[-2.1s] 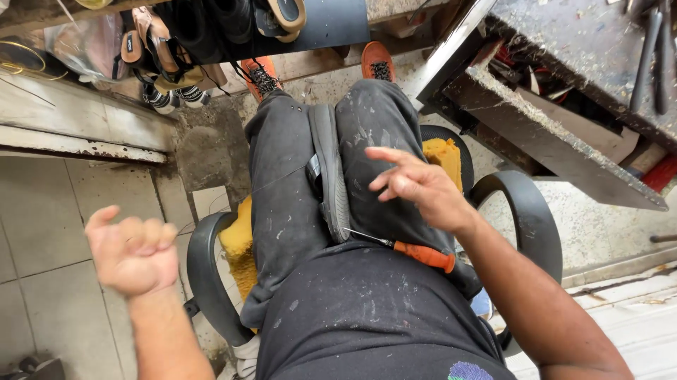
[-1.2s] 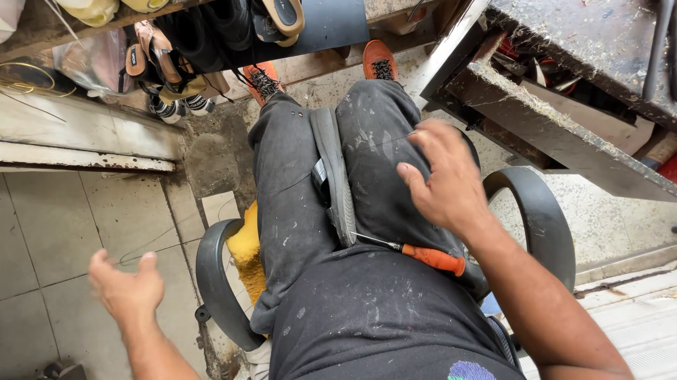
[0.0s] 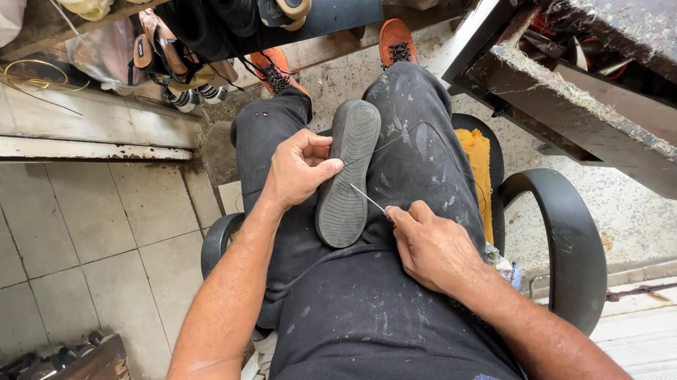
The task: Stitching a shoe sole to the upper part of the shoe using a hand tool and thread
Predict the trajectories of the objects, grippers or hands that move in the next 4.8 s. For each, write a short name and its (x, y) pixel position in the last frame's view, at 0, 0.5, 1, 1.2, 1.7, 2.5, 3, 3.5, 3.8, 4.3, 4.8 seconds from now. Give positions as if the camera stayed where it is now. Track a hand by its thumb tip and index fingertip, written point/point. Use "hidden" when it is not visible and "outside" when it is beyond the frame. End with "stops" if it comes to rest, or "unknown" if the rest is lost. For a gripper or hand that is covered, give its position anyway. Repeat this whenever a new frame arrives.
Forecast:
dark gray sandal: (349, 173) (350, 174) (347, 177) (347, 178) (346, 178) (347, 179) (342, 185) (340, 187) (339, 186) (341, 187) (334, 187)
orange-handled stitching awl: (392, 216) (393, 217) (385, 224) (369, 253) (369, 253) (369, 253) (369, 253) (369, 253) (369, 253) (369, 253) (361, 266)
thin black thread: (394, 140) (393, 142) (393, 140) (392, 140) (430, 194) (366, 195) hidden hidden hidden hidden (408, 202)
left hand: (340, 166)/(332, 141) (340, 162)/(342, 143) (346, 167)/(344, 144) (347, 167)/(346, 144) (345, 168)/(343, 149) (353, 180)/(351, 150) (345, 195)/(349, 153) (344, 194)/(347, 158) (345, 186)/(347, 153) (344, 188)/(346, 154) (328, 203)/(330, 149)
right hand: (398, 233)/(390, 215) (399, 233)/(388, 212) (397, 240)/(382, 217) (366, 228)/(363, 195) (349, 209)/(355, 217) (372, 208)/(379, 214) (335, 190)/(379, 137) (343, 189)/(367, 140) (341, 187)/(365, 138) (344, 187)/(362, 136) (376, 234)/(375, 197)

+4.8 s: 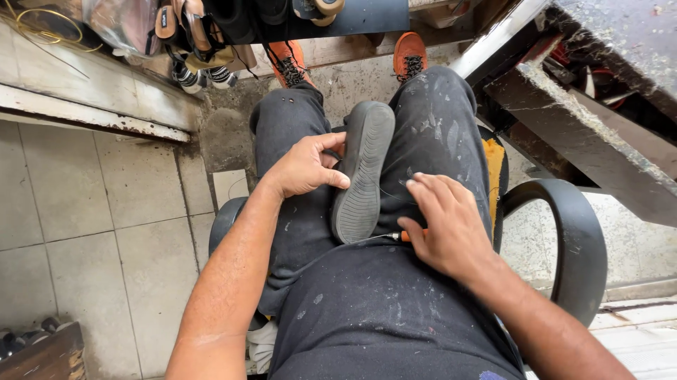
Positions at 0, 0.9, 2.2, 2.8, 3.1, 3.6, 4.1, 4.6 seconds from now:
dark gray sandal: (362, 171) (365, 170) (369, 169) (366, 170) (366, 170) (367, 171) (367, 172) (383, 171)
orange-handled stitching awl: (410, 235) (435, 206) (431, 202) (427, 197) (426, 197) (415, 189) (408, 198) (448, 203)
left hand: (352, 187)/(358, 136) (358, 168)/(352, 139) (361, 172)/(358, 140) (359, 166)/(354, 140) (359, 165)/(354, 140) (363, 167)/(356, 141) (362, 168)/(355, 143) (369, 200)/(375, 141)
right hand: (400, 219)/(406, 182) (421, 228)/(416, 203) (423, 238)/(406, 201) (415, 229)/(405, 197) (414, 227)/(404, 195) (408, 231)/(395, 200) (404, 241)/(396, 211) (447, 225)/(434, 193)

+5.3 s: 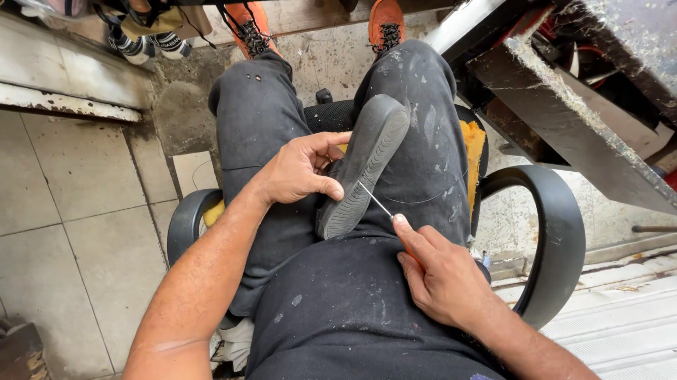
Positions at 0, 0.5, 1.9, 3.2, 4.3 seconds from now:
orange-handled stitching awl: (402, 225) (438, 225) (413, 214) (378, 197) (378, 185)
thin black thread: (410, 201) (244, 170) (248, 174) (342, 174) (334, 168)
left hand: (342, 198)/(356, 138) (347, 204)/(364, 149) (338, 186)/(344, 148) (337, 186)/(345, 169) (339, 185)/(336, 152)
right hand: (404, 257)/(396, 221) (439, 238)/(421, 207) (424, 225)/(405, 200) (381, 213)/(361, 187) (392, 202)/(372, 180)

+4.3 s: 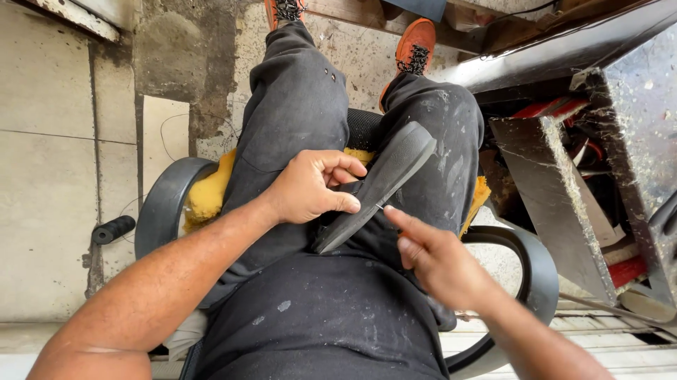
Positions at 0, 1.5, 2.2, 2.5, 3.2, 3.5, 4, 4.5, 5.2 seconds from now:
dark gray sandal: (379, 190) (407, 194) (405, 195) (401, 194) (390, 195) (393, 195) (378, 187) (380, 184) (378, 181)
orange-handled stitching awl: (394, 218) hidden hidden hidden hidden hidden hidden (445, 316) (445, 316)
thin black thread: (354, 188) (338, 169) (283, 165) (278, 164) (407, 203) (417, 199) (440, 186) (425, 179) (417, 215)
left hand: (358, 210)/(363, 174) (278, 164)/(283, 165) (389, 215)/(384, 188) (391, 218)/(383, 181) (385, 223)/(356, 197) (393, 246)/(357, 199) (383, 216)/(373, 160) (385, 213)/(375, 156) (382, 208)/(372, 155)
right hand: (404, 241)/(387, 210) (428, 204)/(426, 204) (422, 201)/(419, 205) (419, 199)/(416, 200) (399, 220)/(411, 205) (390, 210)/(414, 206) (401, 269)/(420, 231) (444, 198)/(468, 190) (429, 266)/(436, 259)

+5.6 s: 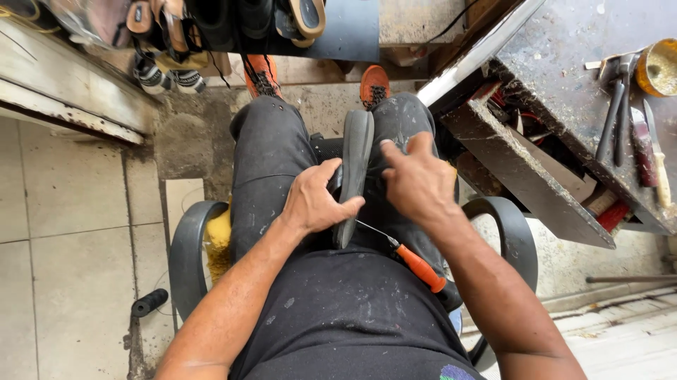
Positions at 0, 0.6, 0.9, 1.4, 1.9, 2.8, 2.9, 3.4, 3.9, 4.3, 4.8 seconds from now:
orange-handled stitching awl: (415, 263) (415, 263) (415, 263) (415, 263) (415, 263) (415, 263) (415, 263) (415, 263) (415, 263) (415, 263) (436, 256)
thin black thread: (376, 177) (410, 191) (407, 194) (204, 201) (187, 207) (377, 210) (377, 211) (389, 225) (382, 233) (427, 188) (414, 169)
left hand: (363, 202)/(343, 161) (325, 195)/(305, 177) (229, 194)/(212, 183) (128, 178)/(116, 172) (129, 179)/(119, 180) (364, 176)/(324, 154) (356, 173)/(325, 149) (338, 175)/(322, 151) (336, 177)/(322, 152) (325, 169)/(304, 142) (348, 185)/(332, 160)
right hand: (388, 174)/(384, 147) (517, 218)/(507, 230) (523, 211)/(513, 233) (348, 223)/(386, 219) (360, 218)/(380, 219) (391, 242)/(394, 230) (392, 245)/(394, 236) (396, 239)/(400, 220) (374, 262)/(378, 273) (452, 218)/(486, 188) (420, 268)/(426, 264)

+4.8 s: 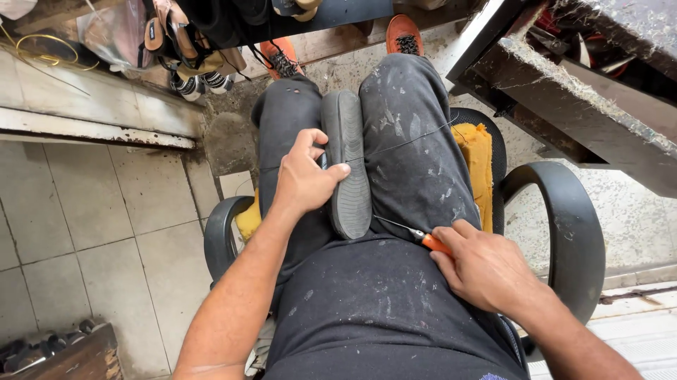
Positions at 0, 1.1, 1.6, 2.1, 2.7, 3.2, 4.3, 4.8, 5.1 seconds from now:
dark gray sandal: (346, 165) (345, 164) (343, 162) (371, 165) (368, 167) (364, 166) (367, 168) (368, 164) (365, 162)
orange-handled stitching awl: (436, 244) (394, 187) (391, 182) (428, 212) (408, 211) (383, 194) (390, 202) (357, 177) (349, 170)
thin black thread: (410, 141) (410, 141) (410, 141) (410, 141) (394, 166) (388, 167) (397, 165) (399, 161) (394, 160)
left hand: (344, 170)/(326, 145) (331, 170)/(322, 144) (335, 176)/(326, 143) (350, 202)/(363, 148) (354, 201)/(363, 149) (354, 200)/(362, 147) (354, 184)/(353, 143) (354, 183)/(352, 158) (352, 186)/(352, 167)
right hand: (433, 253)/(443, 247) (398, 202)/(386, 186) (392, 205)/(377, 174) (448, 229)/(434, 204) (444, 226)/(429, 199) (433, 211)/(413, 186) (429, 215)/(411, 188) (402, 198)/(377, 176) (393, 198)/(370, 176)

